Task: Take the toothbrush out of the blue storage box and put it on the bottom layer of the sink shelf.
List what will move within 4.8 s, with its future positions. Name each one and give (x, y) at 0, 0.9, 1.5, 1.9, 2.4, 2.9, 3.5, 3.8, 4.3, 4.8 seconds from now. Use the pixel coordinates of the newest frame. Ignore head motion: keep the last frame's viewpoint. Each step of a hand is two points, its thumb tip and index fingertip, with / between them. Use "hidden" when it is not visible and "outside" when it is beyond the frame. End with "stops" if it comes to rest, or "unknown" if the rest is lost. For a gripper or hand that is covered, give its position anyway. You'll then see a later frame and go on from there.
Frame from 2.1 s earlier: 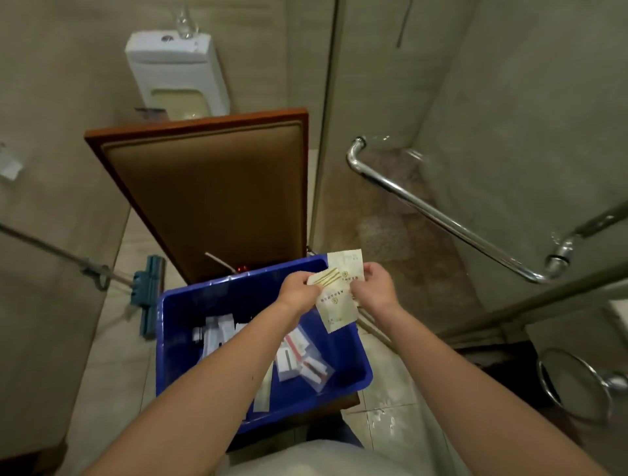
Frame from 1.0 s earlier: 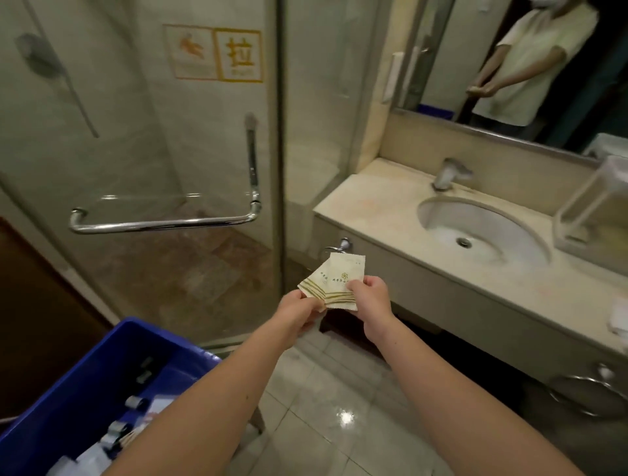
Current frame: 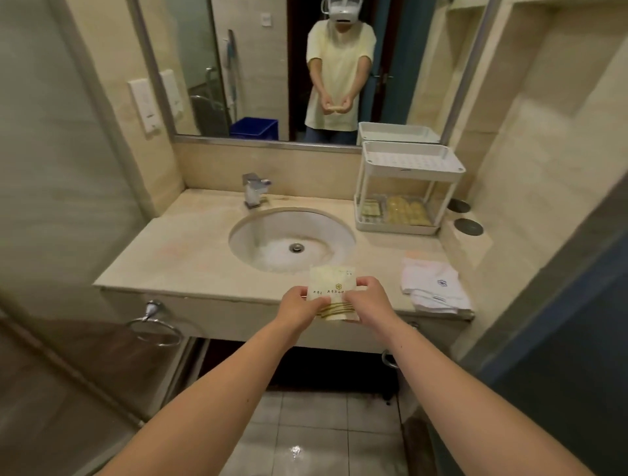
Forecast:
cream sachets with gold stripes: (333, 291) (376, 222) (389, 203) (382, 201) (376, 202) (377, 203) (376, 201) (376, 201) (376, 201) hidden
left hand: (328, 297)/(319, 295) (365, 230)/(369, 224) (380, 212)/(387, 207) (379, 208)/(374, 200) (374, 211)/(375, 205) (376, 209)/(365, 202) (367, 215)/(362, 205) (333, 222)/(330, 212) (265, 238)/(258, 230) (221, 265)/(204, 259)
right hand: (346, 296)/(350, 283) (381, 232)/(392, 220) (392, 210)/(401, 202) (387, 204)/(392, 197) (380, 202)/(381, 202) (387, 200)/(391, 198) (381, 215)/(388, 206) (350, 225)/(357, 214) (282, 234)/(282, 220) (238, 249)/(226, 237)

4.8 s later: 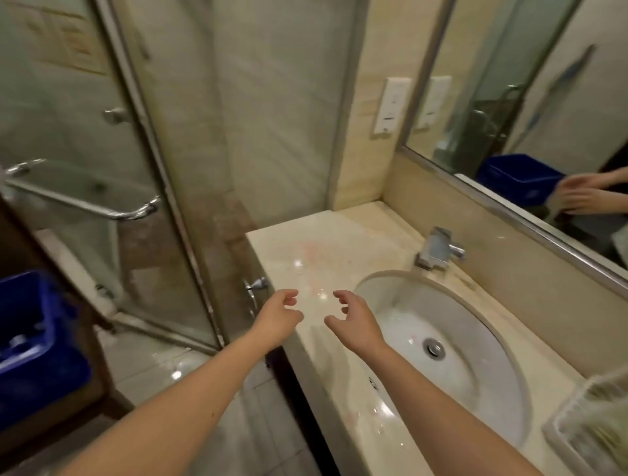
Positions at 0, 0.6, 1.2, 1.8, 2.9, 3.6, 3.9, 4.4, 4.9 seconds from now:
clear vanity kit packets: hidden hidden hidden (6, 369) (6, 369) (6, 369) (10, 367) (21, 363) outside
left hand: (300, 315)/(297, 292) (178, 348)/(165, 329) outside outside outside outside (10, 375)/(4, 378) (18, 367)/(23, 372) outside
right hand: (329, 315)/(334, 290) (209, 334)/(210, 302) outside/(6, 324) outside (1, 355)/(20, 341) (33, 371)/(54, 352) (39, 362)/(48, 352) (44, 358)/(38, 364) (19, 343)/(10, 339)

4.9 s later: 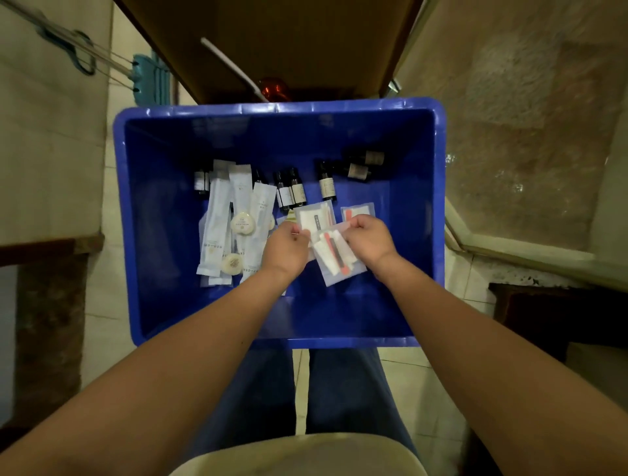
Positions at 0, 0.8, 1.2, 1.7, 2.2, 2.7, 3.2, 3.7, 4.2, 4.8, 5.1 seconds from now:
clear vanity kit packets: (329, 244) (354, 300) outside outside outside outside outside outside outside outside outside
left hand: (304, 231)/(306, 238) (322, 240)/(322, 261) (524, 388)/(517, 407) outside outside outside outside outside outside outside outside
right hand: (349, 234)/(349, 235) (385, 315)/(383, 303) outside outside outside outside outside outside outside outside outside

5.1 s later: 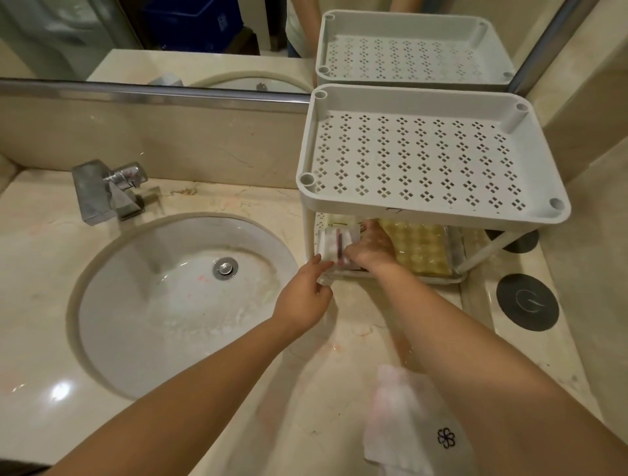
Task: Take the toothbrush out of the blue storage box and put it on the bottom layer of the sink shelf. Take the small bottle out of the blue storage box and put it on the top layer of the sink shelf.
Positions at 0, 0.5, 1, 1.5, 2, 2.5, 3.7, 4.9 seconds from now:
left hand: (324, 286)/(332, 262) (313, 292)/(322, 268) (221, 341)/(224, 314) outside outside outside outside outside
right hand: (346, 253)/(359, 227) (349, 260)/(353, 241) (258, 317)/(262, 294) outside outside outside outside outside

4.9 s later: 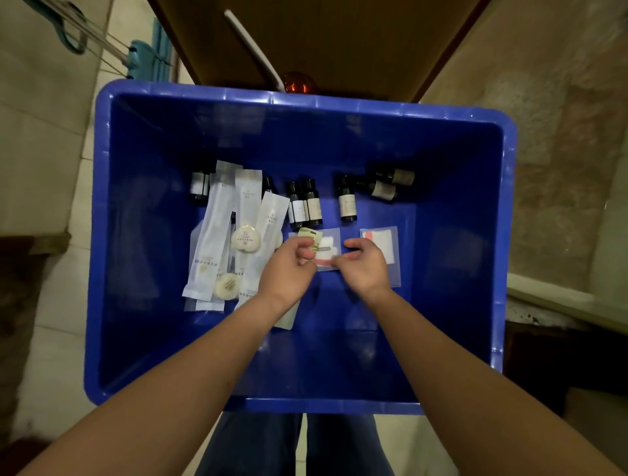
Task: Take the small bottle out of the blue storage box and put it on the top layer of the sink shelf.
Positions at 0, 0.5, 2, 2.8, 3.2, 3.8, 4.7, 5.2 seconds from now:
clear vanity kit packets: (355, 250) (362, 241) (349, 253) (477, 354) outside hidden outside hidden
left hand: (309, 263)/(312, 242) (340, 245)/(328, 251) (331, 248)/(321, 227) (480, 320)/(457, 235) outside unknown
right hand: (333, 257)/(343, 245) (374, 251)/(372, 256) (371, 251)/(365, 243) (495, 350)/(489, 334) outside unknown

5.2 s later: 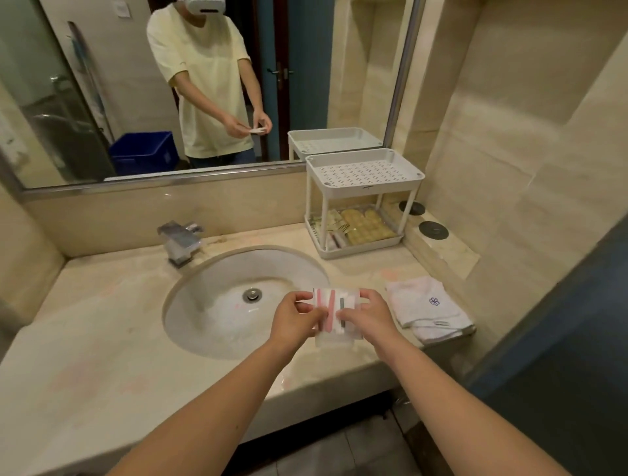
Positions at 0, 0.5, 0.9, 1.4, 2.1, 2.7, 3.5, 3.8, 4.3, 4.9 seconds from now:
clear vanity kit packets: (336, 313) (363, 244) (361, 221) (353, 222) (356, 218) (356, 224) hidden hidden hidden hidden
left hand: (322, 310)/(312, 297) (345, 251)/(337, 242) (352, 235)/(345, 226) (347, 236)/(340, 230) (343, 241)/(340, 233) (298, 280)/(292, 267) outside outside unknown
right hand: (339, 314)/(351, 293) (361, 252)/(367, 240) (358, 231)/(363, 221) (352, 232)/(353, 222) (355, 234)/(357, 221) (317, 266)/(314, 255) outside outside unknown

